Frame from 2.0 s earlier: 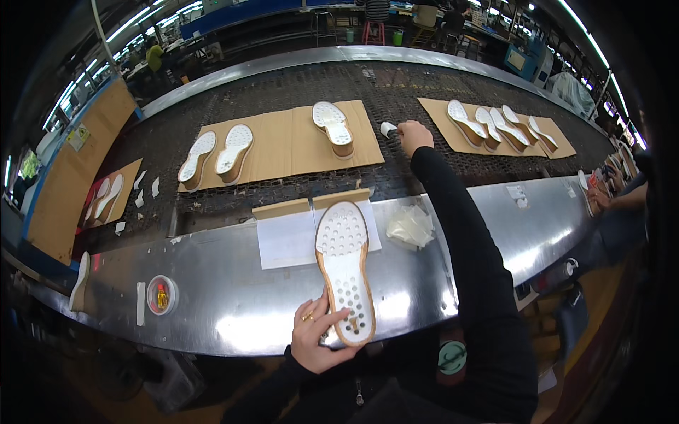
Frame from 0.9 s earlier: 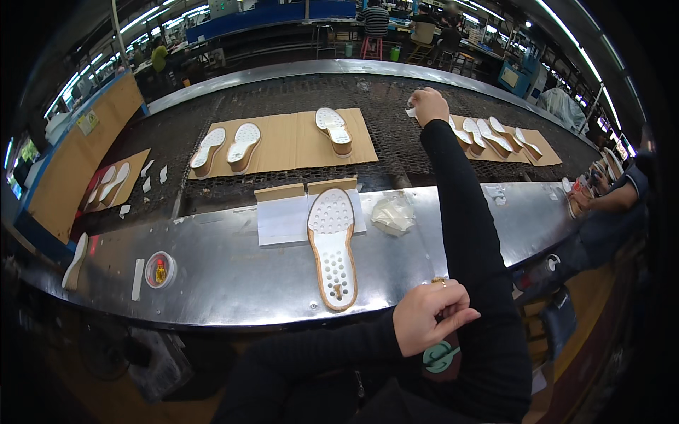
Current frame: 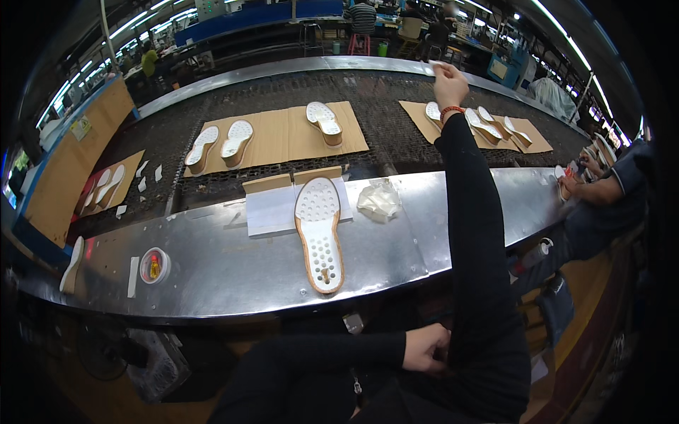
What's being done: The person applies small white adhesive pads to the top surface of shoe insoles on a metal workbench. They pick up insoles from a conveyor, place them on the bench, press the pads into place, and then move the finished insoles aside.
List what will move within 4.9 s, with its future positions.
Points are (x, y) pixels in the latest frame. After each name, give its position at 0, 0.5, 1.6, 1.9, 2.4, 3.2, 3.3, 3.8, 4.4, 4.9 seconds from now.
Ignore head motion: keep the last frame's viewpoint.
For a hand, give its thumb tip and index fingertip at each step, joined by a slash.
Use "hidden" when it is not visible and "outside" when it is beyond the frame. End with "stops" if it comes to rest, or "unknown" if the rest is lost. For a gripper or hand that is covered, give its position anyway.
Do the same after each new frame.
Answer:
white insole with tan wedge edge: (319, 234) (319, 234) (319, 234) (319, 234) (306, 233) (303, 236) (303, 237) (299, 241) stops
small white adhesive pad: (436, 65) (325, 169) (308, 214) (307, 214) (303, 211) (299, 213) (296, 219) stops
left hand: (446, 369)/(442, 367) (324, 182)/(322, 172) (310, 242)/(308, 213) (309, 243)/(307, 211) (318, 281)/(320, 236) (311, 314)/(336, 252) (315, 312)/(332, 245) (285, 249)/(293, 216) (291, 243)/(302, 224) (285, 240)/(289, 227)
right hand: (433, 62)/(435, 63) (329, 167)/(326, 159) (308, 206)/(311, 203) (308, 208)/(312, 204) (311, 207)/(316, 201) (300, 196)/(320, 172) (303, 187)/(322, 167) (306, 304)/(290, 282) stops

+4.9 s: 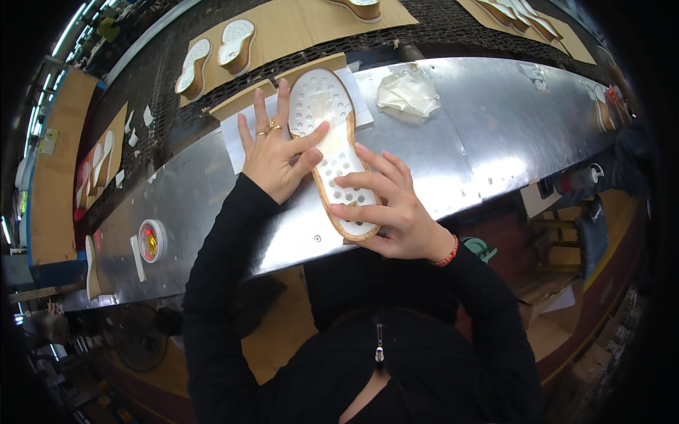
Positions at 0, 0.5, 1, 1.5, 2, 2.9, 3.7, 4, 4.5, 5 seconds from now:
white insole with tan wedge edge: (334, 154) (324, 153) (312, 167) (327, 175) (321, 151) outside stops
white insole with tan wedge edge: (236, 45) (236, 45) (236, 45) (236, 45) (236, 45) (236, 45) (236, 45) (236, 45) (236, 45) (250, 31)
white insole with tan wedge edge: (192, 68) (192, 68) (192, 68) (192, 68) (192, 68) (192, 68) (192, 68) (192, 68) (199, 38) (216, 50)
small white adhesive pad: (329, 125) (318, 132) (305, 146) (327, 157) (318, 132) hidden hidden hidden hidden hidden
left hand: (321, 153)/(321, 133) (267, 129)/(264, 118) (297, 106)/(281, 84) (294, 98)/(274, 75) (238, 109)/(223, 94) (193, 107)/(187, 101) (122, 79)/(117, 81) (171, 52)/(164, 52) (214, 46)/(196, 59) (229, 46)/(218, 56)
right hand: (356, 237)/(334, 218) (340, 239)/(335, 191) (347, 260)/(345, 231) (350, 260)/(352, 234) (339, 234)/(342, 200) (291, 38)/(296, 17) (242, 390)/(243, 369) (280, 361)/(282, 343) (456, 163)/(460, 172) (456, 164)/(459, 176)

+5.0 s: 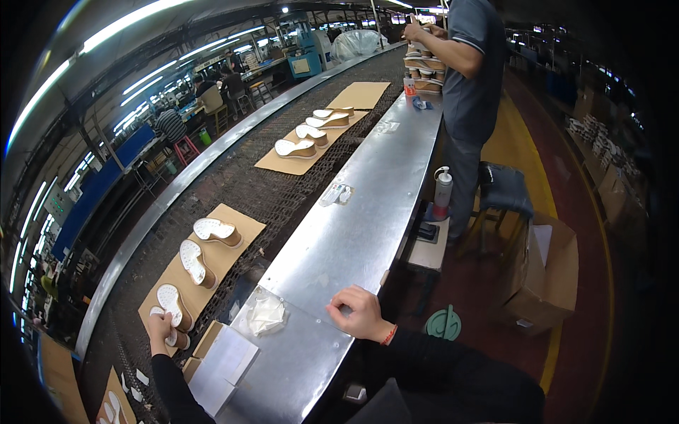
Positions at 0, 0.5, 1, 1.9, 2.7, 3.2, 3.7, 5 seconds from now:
white insole with tan wedge edge: (173, 305) (185, 362) (263, 380) (259, 372) (264, 371) (264, 371) (262, 372) (279, 379)
white insole with tan wedge edge: (162, 325) (161, 377) (244, 412) (228, 410) stops
small white adhesive pad: (142, 377) (142, 377) (142, 377) (142, 377) (151, 371) (173, 358) (235, 366) (242, 371)
left hand: (168, 313)/(166, 322) (175, 386)/(177, 405) outside/(263, 409) outside/(248, 405) (167, 371)/(163, 372) (166, 365)/(158, 362) (294, 416)/(261, 387) outside/(281, 387)
right hand: (330, 306)/(338, 309) (324, 331)/(320, 313) (315, 420)/(284, 398) (322, 397)/(294, 395) (314, 351)/(309, 342) (294, 348)/(288, 341) (240, 357)/(237, 356) (251, 374)/(241, 368)

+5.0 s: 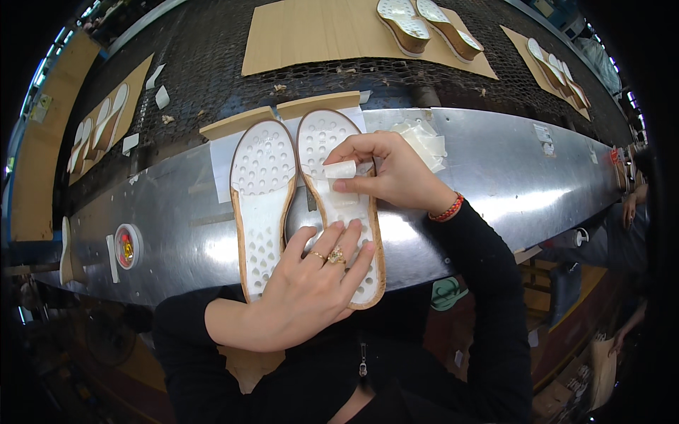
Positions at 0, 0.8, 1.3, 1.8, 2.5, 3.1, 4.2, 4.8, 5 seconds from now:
white insole with tan wedge edge: (342, 209) (347, 191) (352, 193) (349, 190) (348, 197) (345, 199) (344, 202) (383, 45) (364, 9)
white insole with tan wedge edge: (263, 210) (263, 210) (263, 210) (263, 210) (263, 210) (263, 210) (263, 210) (273, 224) (304, 234)
small white adhesive pad: (341, 180) (335, 172) (337, 169) (336, 161) (336, 161) (336, 161) (336, 163) hidden hidden
left hand: (338, 309)/(370, 246) (357, 299)/(370, 236) (353, 298)/(374, 235) (356, 293)/(373, 223) (360, 301)/(366, 251) (362, 301)/(365, 249) (357, 313)/(370, 248) (303, 310)/(324, 266) (324, 315)/(356, 284)
right hand: (338, 188)/(331, 168) (332, 151)/(334, 138) (328, 142)/(333, 129) (330, 109)/(351, 62) (355, 199)/(330, 165) (358, 198)/(345, 172) (360, 305)/(372, 251) (412, 90)/(422, 66) (393, 21)/(403, 6)

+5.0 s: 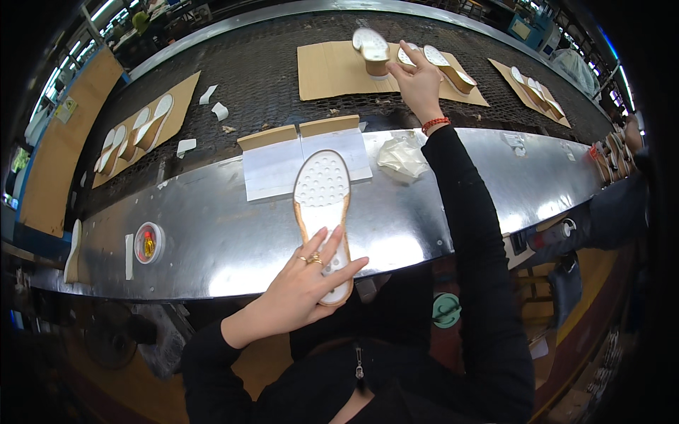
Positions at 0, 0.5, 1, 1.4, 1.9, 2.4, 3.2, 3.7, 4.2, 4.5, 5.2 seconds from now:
white insole with tan wedge edge: (323, 223) (336, 198) (338, 203) (336, 202) (331, 202) (326, 198) (327, 211) (326, 214) (323, 215) (322, 215) (317, 209)
small white adhesive pad: (220, 110) (220, 110) (222, 112) (230, 108) (267, 140) (357, 204) (318, 172) (303, 186) (299, 189) (299, 190) (299, 181)
left hand: (337, 302)/(366, 263) (354, 276)/(382, 228) (222, 118)/(218, 115) (231, 105)/(226, 104) (264, 145)/(266, 125) (343, 263)/(345, 222) (336, 299)/(338, 245) (333, 301)/(328, 245) (331, 302)/(326, 247) (331, 302)/(325, 247) (328, 298)/(325, 239)
right hand: (386, 63)/(393, 51) (383, 219)/(381, 199) (339, 277)/(337, 237) (342, 275)/(340, 236) (336, 274)/(341, 232) (350, 200)/(345, 190) (317, 180)/(317, 175) (321, 195)/(315, 190) (317, 197)/(312, 192) (318, 195)/(312, 191) (310, 175)/(311, 171)

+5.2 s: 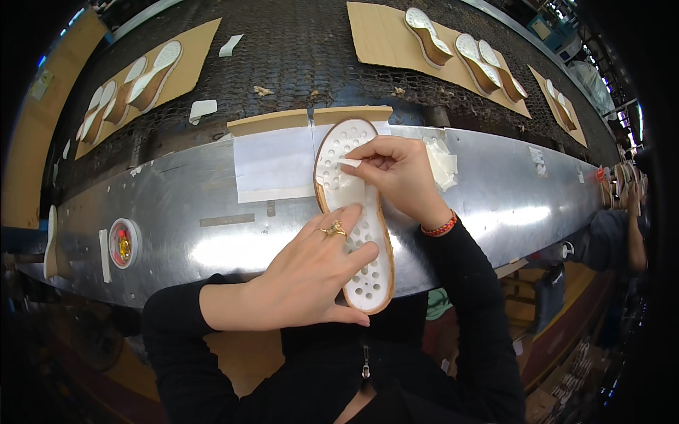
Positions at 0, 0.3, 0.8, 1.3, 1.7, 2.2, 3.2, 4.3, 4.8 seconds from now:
white insole with tan wedge edge: (353, 209) (351, 206) (351, 209) (342, 211) (337, 215) (330, 213) (325, 213) (322, 221) (326, 216)
small white adhesive pad: (351, 182) (347, 181) (346, 184) (332, 205) (332, 205) (332, 205) (332, 205) (324, 230) (328, 219)
left hand: (363, 319)/(367, 253) (361, 318)/(364, 250) (361, 320)/(361, 252) (351, 313)/(362, 246) (325, 236)/(329, 172) (320, 230)/(336, 191) (310, 226)/(318, 201) (330, 170)/(322, 138) (324, 185)/(310, 134)
right hand: (348, 166)/(350, 160) (350, 163)/(357, 154) (345, 164)/(358, 155) (350, 122)/(383, 94) (346, 322)/(335, 281) (333, 311)/(317, 286) (327, 303)/(313, 286) (328, 316)/(332, 296) (329, 310)/(336, 289)

